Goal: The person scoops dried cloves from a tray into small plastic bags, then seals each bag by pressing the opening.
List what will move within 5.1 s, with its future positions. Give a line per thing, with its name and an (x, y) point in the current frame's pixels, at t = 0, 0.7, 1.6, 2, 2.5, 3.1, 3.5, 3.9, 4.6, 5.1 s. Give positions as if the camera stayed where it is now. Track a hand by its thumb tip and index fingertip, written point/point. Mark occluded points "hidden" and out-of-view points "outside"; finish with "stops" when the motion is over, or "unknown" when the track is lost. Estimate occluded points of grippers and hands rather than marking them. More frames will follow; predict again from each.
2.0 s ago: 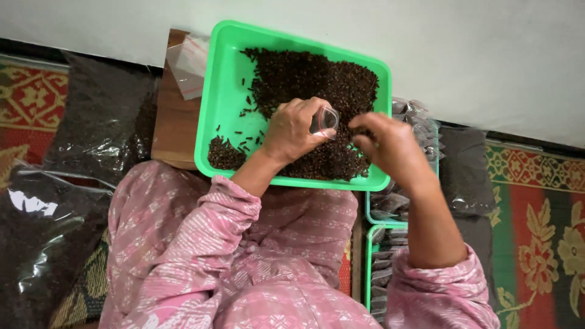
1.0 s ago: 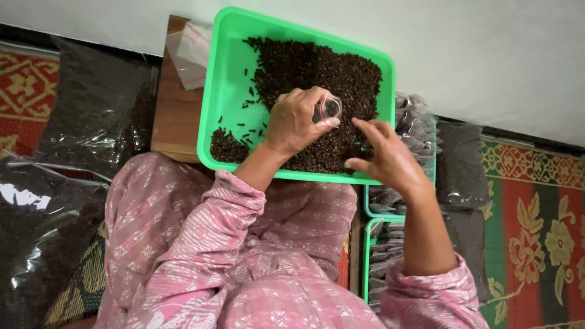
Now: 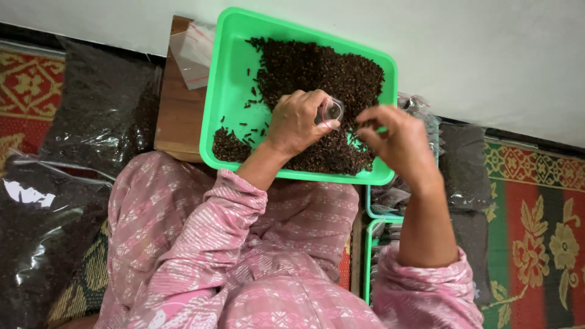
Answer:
left hand: (340, 125)/(328, 106) (334, 124)/(321, 108) (336, 121)/(319, 113) (337, 125)/(320, 115) (332, 115)/(319, 103) (331, 114)/(317, 100) (332, 117)/(317, 105) stops
right hand: (361, 134)/(358, 122) (364, 167)/(361, 132) (353, 147)/(350, 137) (339, 118)/(335, 102) (340, 170)/(346, 127) (325, 154)/(323, 135) (349, 139)/(346, 129) (340, 111)/(335, 87) (325, 164)/(325, 127) (349, 139)/(347, 126)

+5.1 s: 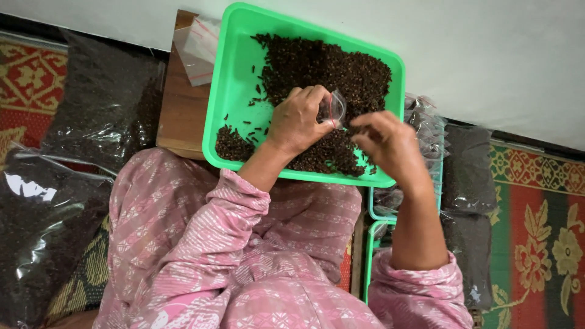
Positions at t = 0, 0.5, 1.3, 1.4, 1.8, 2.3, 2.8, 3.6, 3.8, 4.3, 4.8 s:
right hand: (355, 141)/(353, 127) (346, 113)/(341, 89) (335, 153)/(332, 140) (351, 159)/(349, 135) (344, 158)/(341, 137) (349, 107)/(345, 96) (352, 169)/(355, 131) (356, 134)/(354, 125) (347, 113)/(347, 101) (340, 164)/(342, 127) (339, 148)/(339, 140)

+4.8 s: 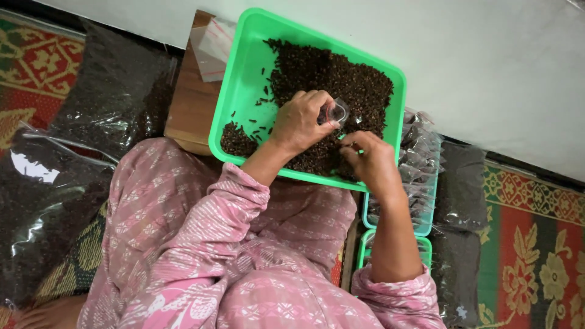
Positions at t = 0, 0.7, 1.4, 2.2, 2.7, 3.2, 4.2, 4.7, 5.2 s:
right hand: (341, 151)/(342, 143) (360, 159)/(362, 135) (352, 152)/(350, 144) (327, 166)/(329, 137) (352, 123)/(352, 110) (353, 174)/(359, 144) (352, 136)/(355, 120) (349, 138)/(354, 131) (334, 127)/(336, 123)

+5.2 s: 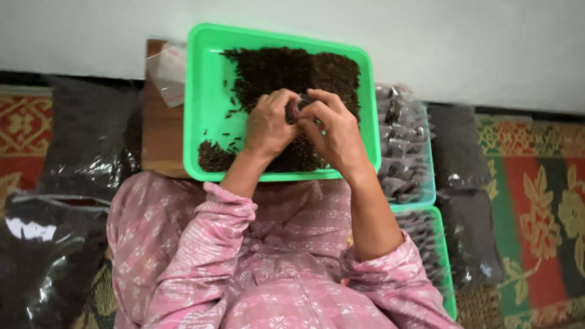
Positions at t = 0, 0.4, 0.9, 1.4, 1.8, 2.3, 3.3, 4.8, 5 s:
small clear zip bag of cloves: (298, 108) (316, 111) (372, 132) (423, 174) (400, 179) (390, 181) hidden hidden hidden
empty clear zip bag with red strip: (166, 84) (166, 84) (166, 84) (166, 84) (166, 84) (166, 84) (166, 84) (284, 145) (291, 137)
left hand: (309, 123)/(296, 104) (324, 139)/(326, 115) (348, 154)/(347, 119) (342, 151)/(346, 134) (340, 154)/(345, 137) (340, 160)/(345, 144) (145, 124)/(146, 97) (259, 130)/(257, 131) (275, 128)/(275, 125)
right hand: (302, 121)/(302, 117) (334, 118)/(332, 115) (390, 128)/(392, 125) (437, 172)/(435, 168) (407, 176)/(404, 172) (398, 179)/(398, 175) (311, 143)/(303, 139) (291, 150)/(305, 98) (297, 135)/(293, 131)

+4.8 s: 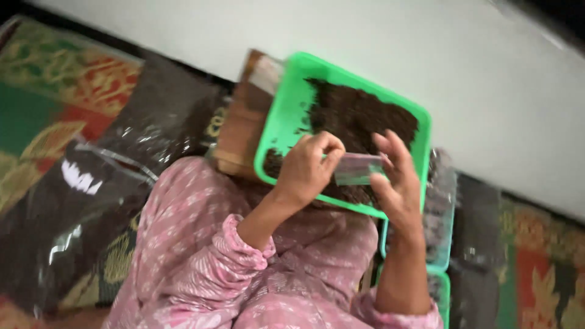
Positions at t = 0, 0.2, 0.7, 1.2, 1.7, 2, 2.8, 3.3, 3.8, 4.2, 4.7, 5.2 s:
empty clear zip bag with red strip: (357, 169) (361, 163) (364, 164) (370, 164) (364, 166) (365, 168) (358, 172) (362, 185) (360, 172) (360, 172) (357, 185) (356, 176)
left hand: (343, 150)/(339, 150) (352, 151)/(351, 149) (366, 159)/(354, 158) (374, 161)/(374, 159) (369, 159)/(362, 163) (375, 162)/(380, 158) (370, 165)/(364, 163) (375, 176)/(355, 174) (367, 166)/(357, 163) (374, 161)/(371, 159) (375, 174)/(352, 171) (368, 164)/(364, 160)
right hand: (369, 175)/(391, 134) (370, 164)/(367, 159) (385, 160)/(380, 151) (375, 164)/(381, 153) (376, 165)/(377, 144) (373, 167)/(375, 161) (379, 165)/(378, 152) (373, 167)/(367, 162) (395, 162)/(382, 146) (373, 167)/(381, 152) (379, 167)/(378, 144) (372, 166)/(374, 159)

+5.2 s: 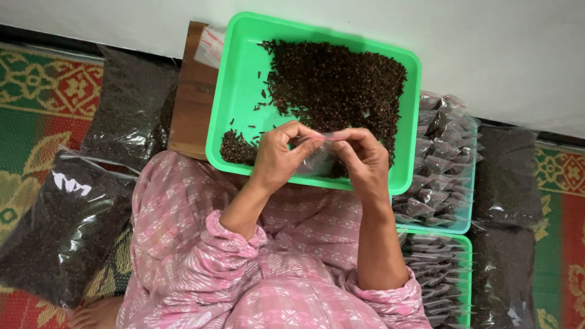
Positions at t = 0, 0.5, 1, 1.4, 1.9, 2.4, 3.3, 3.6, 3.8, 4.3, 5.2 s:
empty clear zip bag with red strip: (317, 155) (319, 163) (314, 138) (315, 143) (312, 141) (315, 146) (313, 146) (316, 139) (321, 135) (343, 113) (316, 120)
left hand: (324, 140)/(320, 137) (328, 143)/(324, 147) (321, 133)/(318, 137) (322, 136)/(319, 143) (323, 136)/(318, 144) (321, 136)/(321, 134) (321, 144)/(321, 128) (305, 134)/(296, 125) (327, 145)/(322, 140) (328, 138)/(327, 132) (329, 139)/(320, 140)
right hand: (332, 141)/(334, 133) (333, 143)/(327, 138) (340, 139)/(338, 137) (324, 147)/(326, 124) (340, 140)/(332, 126) (328, 147)/(328, 126) (324, 146)/(321, 138) (336, 141)/(339, 140) (334, 141)/(341, 140) (318, 148)/(324, 141) (324, 145)/(325, 134)

